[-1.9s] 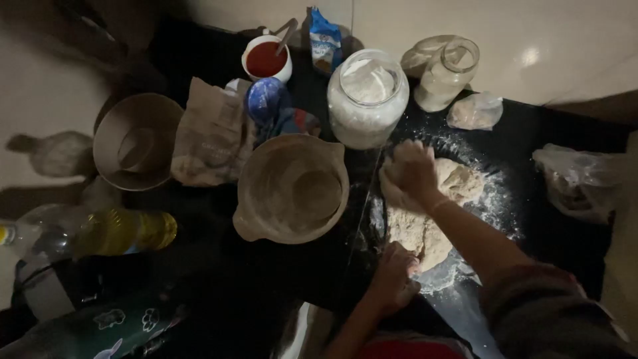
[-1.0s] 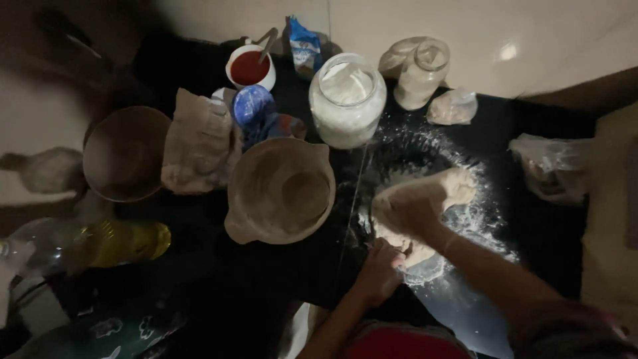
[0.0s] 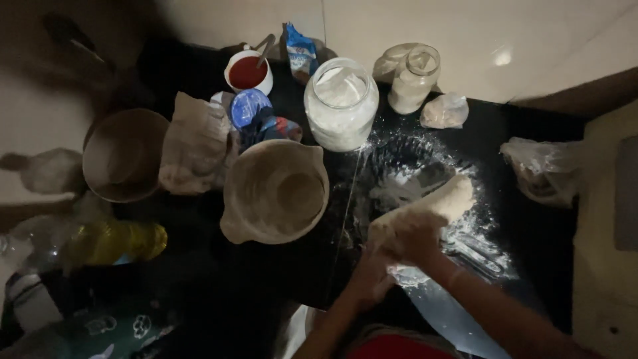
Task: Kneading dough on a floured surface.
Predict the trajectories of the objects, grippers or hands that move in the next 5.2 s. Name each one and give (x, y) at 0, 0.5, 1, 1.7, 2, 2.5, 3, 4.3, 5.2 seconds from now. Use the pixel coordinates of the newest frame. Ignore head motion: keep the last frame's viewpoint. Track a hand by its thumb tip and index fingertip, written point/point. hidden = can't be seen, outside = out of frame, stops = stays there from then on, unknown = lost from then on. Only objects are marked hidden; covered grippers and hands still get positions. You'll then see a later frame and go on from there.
lump of pale dough: (421, 213) (405, 197) (418, 207) (399, 212) (403, 204) (410, 229) (401, 207) (400, 204) (412, 222)
left hand: (397, 277)/(408, 249) (354, 279)/(354, 254) (400, 236)/(388, 209) (396, 268)/(396, 235) (398, 268)/(398, 232) (399, 263)/(401, 236) (399, 275)/(397, 232) (390, 261)/(390, 233) (375, 273)/(385, 243)
right hand: (394, 224)/(404, 232) (353, 172)/(367, 179) (460, 153)/(462, 159) (392, 169)/(405, 190) (389, 128)/(400, 126) (404, 227)/(415, 225) (380, 169)/(394, 167) (376, 150)/(385, 154) (386, 223)/(394, 222)

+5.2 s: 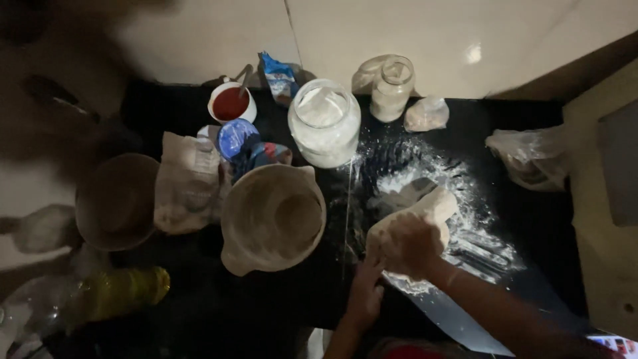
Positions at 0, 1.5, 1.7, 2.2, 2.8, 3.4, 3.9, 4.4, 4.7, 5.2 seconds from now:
lump of pale dough: (411, 228) (391, 227) (387, 221) (393, 244) (393, 205) (404, 244) (398, 191) (403, 222) (407, 220) (402, 218)
left hand: (381, 287)/(387, 254) (370, 274)/(368, 248) (354, 278)/(352, 254) (348, 270)/(360, 240) (376, 170)/(389, 161) (382, 232)/(377, 211) (389, 163)/(380, 148) (399, 197)/(396, 190) (408, 175)/(400, 170) (432, 280)/(439, 262)
right hand: (385, 234)/(393, 231) (376, 180)/(385, 185) (364, 160)/(377, 158) (383, 248)/(401, 251) (394, 181)/(400, 188) (395, 248)/(407, 256) (402, 178)/(415, 173) (418, 200)/(420, 218) (437, 221)/(428, 241) (399, 168)/(397, 181)

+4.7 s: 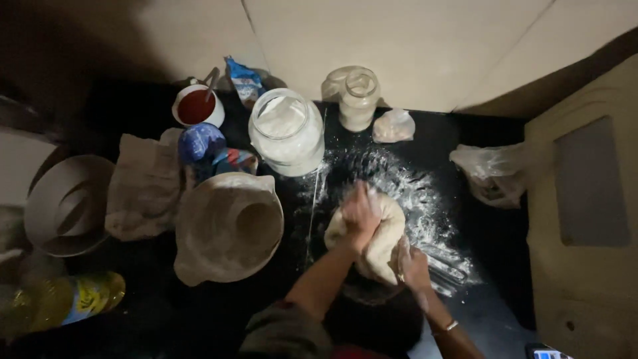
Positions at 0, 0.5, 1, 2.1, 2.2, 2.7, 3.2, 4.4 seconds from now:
lump of pale dough: (371, 236) (362, 239) (341, 238) (352, 221) (361, 235) (355, 217) (354, 245) (345, 234)
left hand: (373, 192)/(365, 187) (388, 301)/(396, 284) (380, 327)/(390, 297) (288, 262)/(304, 243) (297, 248)/(308, 228) (320, 261)/(318, 242) (310, 259)/(336, 261) (278, 275)/(293, 264)
right hand: (401, 238)/(393, 257) (364, 185)/(363, 197) (325, 207)/(340, 203) (329, 204)/(341, 199) (341, 252)/(347, 234) (327, 211)/(333, 211) (356, 205)/(361, 207) (348, 225)/(342, 212)

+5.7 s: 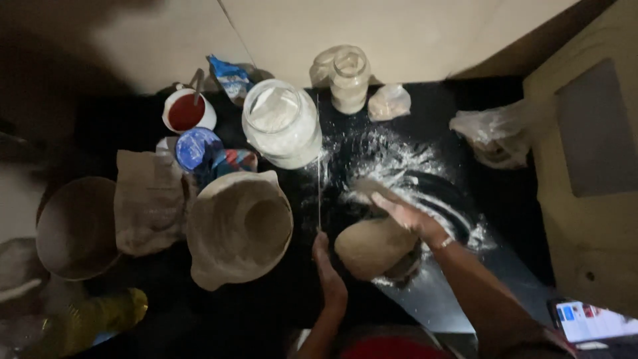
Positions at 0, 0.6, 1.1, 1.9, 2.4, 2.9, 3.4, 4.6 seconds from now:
lump of pale dough: (376, 247) (381, 225) (368, 224) (370, 232) (360, 211) (375, 227) (351, 217) (351, 217)
left hand: (318, 253)/(318, 237) (328, 228)/(345, 202) (348, 253)/(356, 238) (374, 271)/(369, 238) (382, 280)/(367, 243) (324, 260)/(348, 247) (309, 278)/(321, 269) (266, 285)/(294, 271)
right hand: (376, 197)/(363, 194) (409, 199)/(398, 207) (364, 225)/(370, 218) (360, 235)/(363, 231) (328, 167)/(344, 163) (366, 248)/(373, 238) (316, 171)/(334, 181) (294, 116)/(298, 117)

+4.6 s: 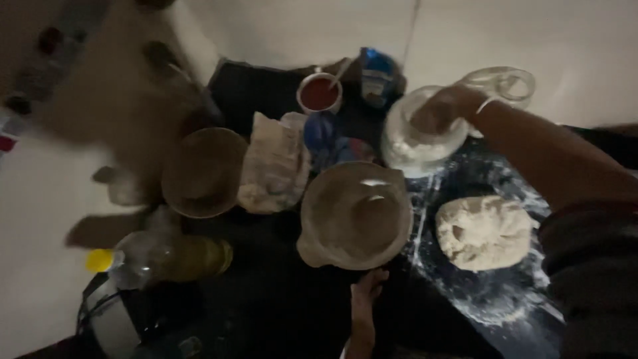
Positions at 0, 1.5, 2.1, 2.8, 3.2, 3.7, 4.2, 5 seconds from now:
lump of pale dough: (483, 232) (497, 227) (492, 222) (484, 240) (487, 269) (489, 235) (479, 249) (465, 251)
left hand: (355, 280)/(385, 275) (452, 203)/(481, 210) (487, 217)/(476, 213) (488, 266)/(494, 263) (452, 255)/(477, 257) (445, 226)/(448, 222) (467, 288)/(482, 279) (423, 285)/(436, 271)
right hand: (433, 122)/(432, 124) (513, 261)/(519, 255) (457, 251)/(473, 240) (491, 253)/(510, 226) (463, 272)/(483, 269) (469, 214)/(473, 199) (495, 224)/(494, 228) (460, 198)/(458, 207)

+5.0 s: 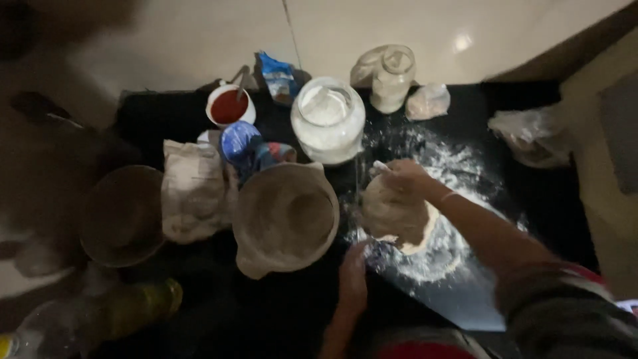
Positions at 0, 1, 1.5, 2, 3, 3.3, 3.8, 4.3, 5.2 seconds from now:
lump of pale dough: (399, 212) (396, 187) (431, 220) (407, 180) (415, 209) (417, 228) (421, 205) (416, 206) (406, 204)
left hand: (360, 256)/(370, 239) (361, 266)/(356, 237) (398, 241)/(395, 220) (385, 216)/(375, 202) (428, 256)/(426, 228) (424, 263)/(430, 241) (428, 276)/(426, 239) (416, 264)/(419, 236) (412, 272)/(412, 239)
right hand: (381, 165)/(385, 174) (372, 164)/(377, 160) (407, 230)/(421, 232) (378, 163)/(388, 156) (403, 144)/(417, 150) (420, 207)/(424, 215) (411, 160)/(419, 160) (400, 163)/(388, 151) (379, 137)/(387, 141)

